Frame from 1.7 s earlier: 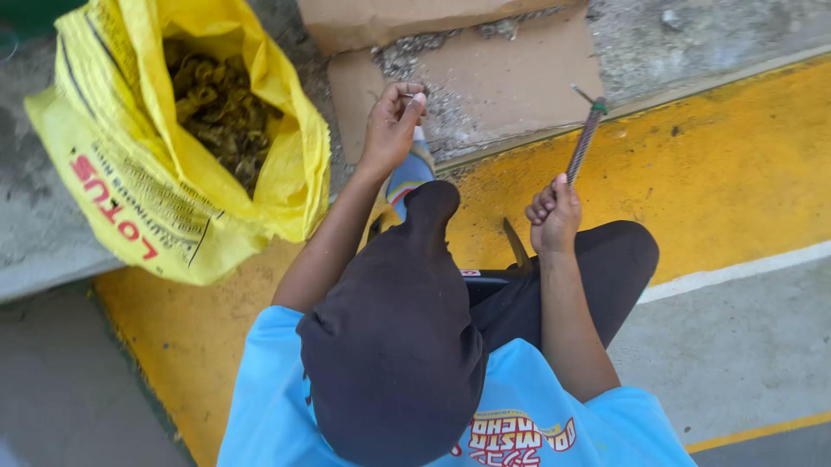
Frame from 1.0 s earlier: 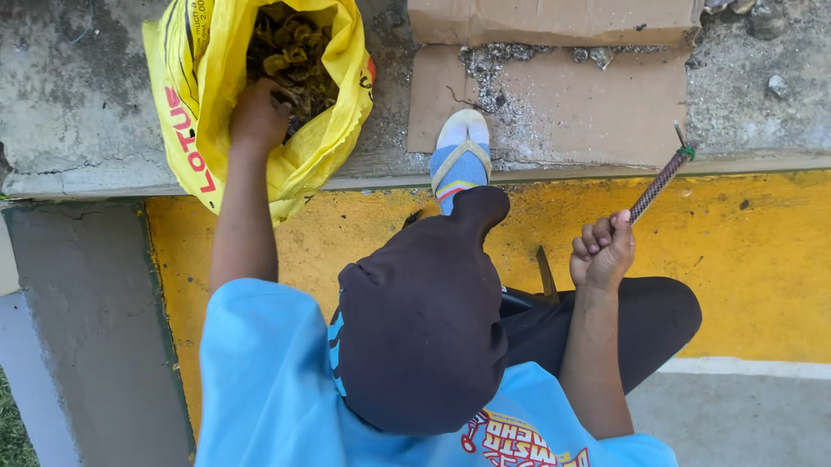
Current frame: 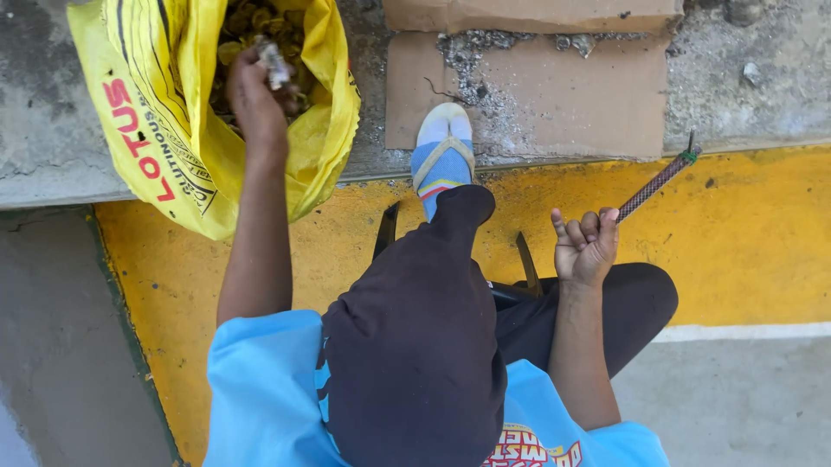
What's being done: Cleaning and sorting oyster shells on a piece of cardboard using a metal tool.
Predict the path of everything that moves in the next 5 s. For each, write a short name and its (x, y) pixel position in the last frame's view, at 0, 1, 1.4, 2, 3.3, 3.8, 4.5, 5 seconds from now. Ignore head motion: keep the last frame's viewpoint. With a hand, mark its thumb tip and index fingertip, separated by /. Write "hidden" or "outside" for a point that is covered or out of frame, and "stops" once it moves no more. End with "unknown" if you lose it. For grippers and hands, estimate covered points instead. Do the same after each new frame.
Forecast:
small white oyster shell: (273, 64) (494, 137) stops
left hand: (257, 67)/(271, 50) (480, 126)/(498, 116) (477, 123)/(495, 113) (477, 123)/(493, 111) (477, 125)/(495, 112) (478, 123)/(495, 111) (479, 124)/(496, 111) (488, 130)/(497, 111)

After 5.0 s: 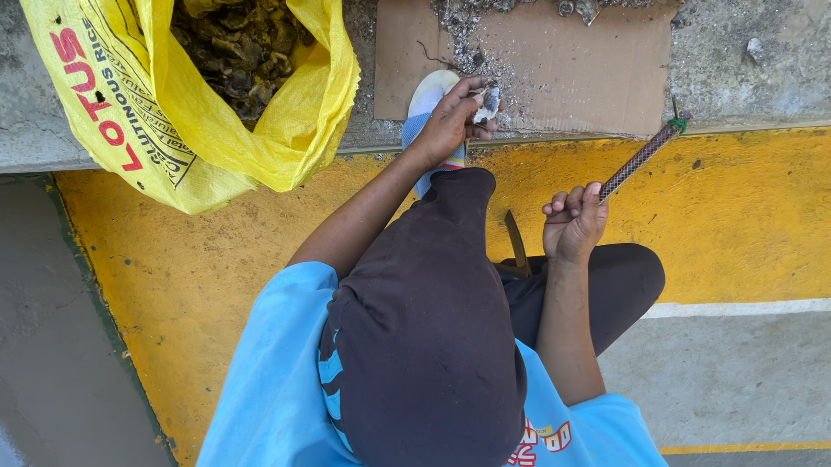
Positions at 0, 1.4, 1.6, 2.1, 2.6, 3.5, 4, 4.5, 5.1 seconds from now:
metal rod tool with nail and green tie: (638, 160) (548, 156) (603, 157) (547, 161) (596, 159) (639, 180) (614, 168) (599, 163) (594, 162)
small white oyster shell: (487, 102) (520, 114) (515, 117) (519, 115) (513, 118) (525, 157) hidden hidden hidden
left hand: (479, 99)/(489, 79) (506, 103)/(514, 89) (505, 105)/(511, 89) (505, 103)/(511, 87) (500, 103)/(506, 91) (530, 146)/(527, 141) (390, 18)/(384, 4) unknown
right hand: (601, 188)/(587, 193) (552, 189)/(554, 190) (591, 199)/(589, 195) (552, 193)/(555, 191) (580, 200)/(576, 196) (621, 211)/(597, 209) (606, 199)/(582, 198) (592, 195)/(569, 196) (590, 196)/(566, 198)

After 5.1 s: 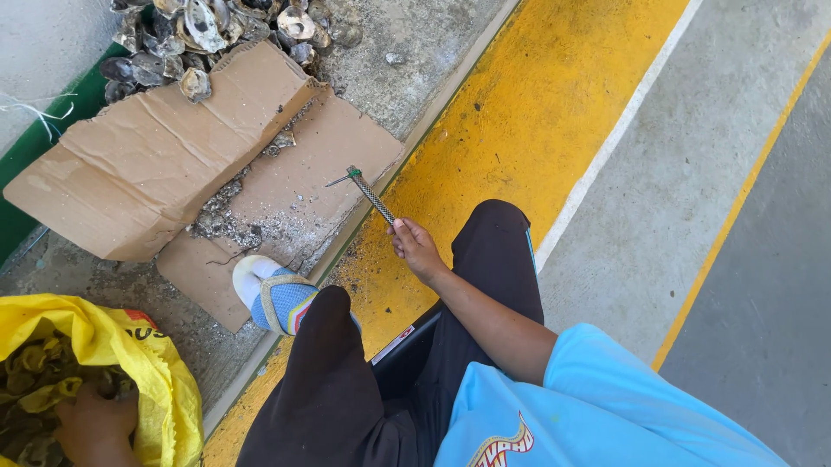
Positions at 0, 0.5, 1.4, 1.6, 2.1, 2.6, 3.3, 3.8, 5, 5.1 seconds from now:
metal rod tool with nail and green tie: (375, 201) (375, 201) (377, 203) (375, 203) (374, 202) (379, 196) (378, 198) (361, 214) (388, 206) (359, 234)
oyster shell with cream-white interior: hidden hidden (119, 338) (230, 215) (292, 219) (302, 221) (316, 181) (321, 200) (314, 196) (320, 210)
left hand: (145, 386)/(98, 385) (146, 382)/(87, 399) (149, 328)/(109, 321) (235, 218)/(216, 203) (278, 215)/(249, 205) (261, 200)/(263, 203) (298, 182)/(301, 180) (311, 203)/(306, 200) (310, 211)/(305, 199) (308, 206)/(301, 195)
right hand: (397, 220)/(389, 235) (398, 220)/(390, 235) (400, 222)/(393, 236) (399, 222)/(392, 237) (398, 218)/(393, 232) (403, 213)/(399, 226) (401, 218)/(394, 228) (386, 236)/(389, 233) (397, 238)/(397, 233) (386, 244)/(388, 238)

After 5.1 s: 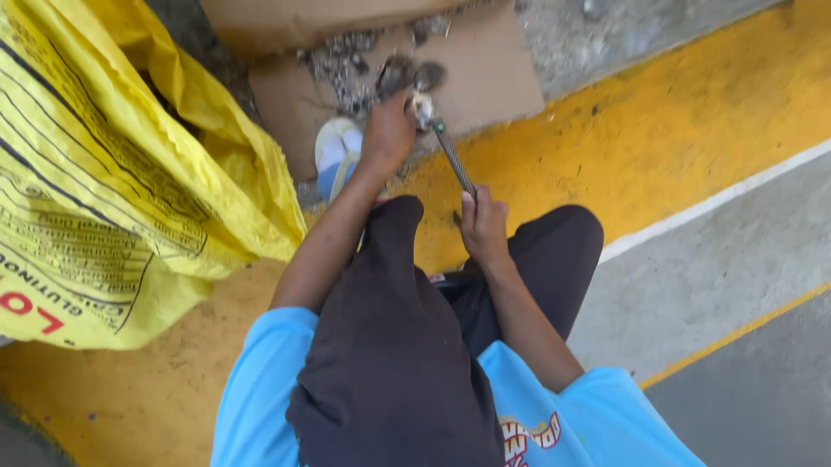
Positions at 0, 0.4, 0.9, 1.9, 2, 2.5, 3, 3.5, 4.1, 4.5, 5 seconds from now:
metal rod tool with nail and green tie: (454, 160) (480, 134) (445, 158) (473, 133) (474, 146) (470, 131) (529, 125) (510, 130) (502, 129) (500, 128) (487, 123)
oyster shell with cream-white interior: (421, 110) (418, 100) (414, 108) (413, 101) (413, 98) (413, 97) (422, 78) hidden hidden hidden hidden
gray oyster shell with pearly interior: (430, 74) (430, 74) (430, 74) (430, 74) (430, 74) (430, 74) (430, 74) (430, 74) (425, 66) (429, 78) (414, 98)
left hand: (413, 99)/(411, 82) (409, 98)/(411, 76) (407, 91)/(408, 80) (403, 100)/(403, 74) (405, 100)/(405, 93) (404, 99)/(401, 74) (413, 85)/(407, 71) (391, 60)/(375, 26) (422, 90)/(410, 42) (420, 85)/(417, 80) (411, 123)/(397, 96)
right hand: (476, 186)/(478, 181) (479, 185)/(482, 178) (480, 184)/(483, 178) (470, 183)/(474, 178) (476, 186)/(479, 179) (472, 181)/(476, 176) (527, 165)/(509, 168) (513, 165)/(497, 171) (505, 163)/(489, 170) (504, 163)/(488, 170) (493, 161)/(481, 168)

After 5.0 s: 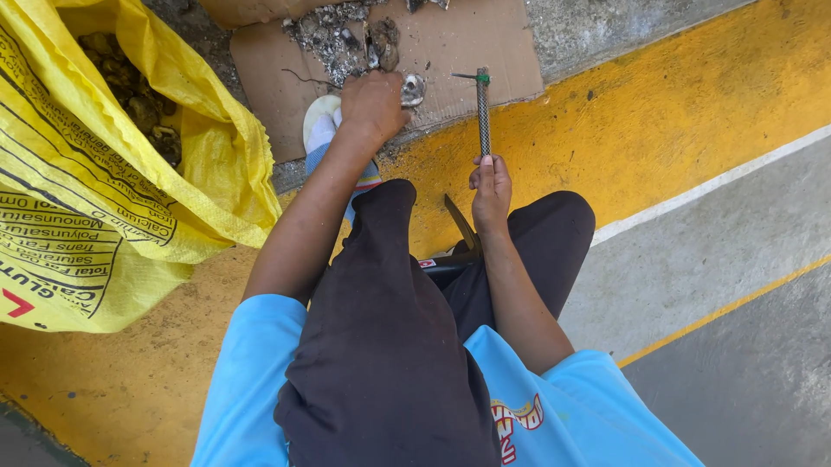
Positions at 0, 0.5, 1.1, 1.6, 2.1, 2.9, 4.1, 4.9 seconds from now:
metal rod tool with nail and green tie: (484, 118) (473, 118) (466, 119) (493, 116) (451, 130) (459, 143) (476, 123) (472, 119)
gray oyster shell with pearly interior: (410, 90) (412, 86) (414, 83) (409, 84) (411, 91) (415, 99) (436, 58) (436, 58)
round brownish oyster shell: (382, 47) (382, 47) (382, 47) (382, 47) (382, 47) (382, 47) (382, 47) (373, 84)
left hand: (407, 115)/(394, 87) (400, 84)/(413, 77) (405, 83)/(393, 75) (409, 90)/(392, 87) (409, 93)/(392, 89) (399, 101)/(380, 104) (372, 112)/(365, 94) (379, 74)/(380, 66)
right hand: (489, 157)/(476, 164) (481, 160)/(470, 165) (476, 160)/(467, 162) (484, 167)/(481, 158) (469, 166)/(469, 161) (470, 184)/(473, 176) (479, 161)/(464, 166) (476, 159)/(460, 163)

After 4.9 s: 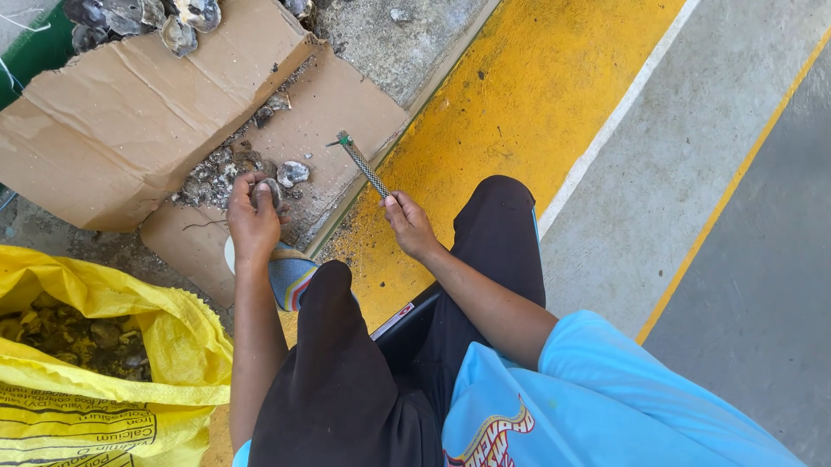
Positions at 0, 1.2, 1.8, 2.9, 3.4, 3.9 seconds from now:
metal rod tool with nail and green tie: (366, 170) (356, 181) (351, 186) (388, 160) (355, 176) (377, 154)
round brownish oyster shell: (266, 195) (308, 175) (305, 177) (306, 169) (307, 177) (301, 178)
left hand: (267, 185)/(265, 177) (325, 188)/(298, 165) (321, 191)/(297, 167) (319, 192)/(293, 170) stops
right hand: (387, 200)/(380, 208) (383, 205)/(386, 204) (374, 209)/(378, 208) (393, 202)/(392, 198) (379, 208)/(381, 203) (398, 191)/(397, 193)

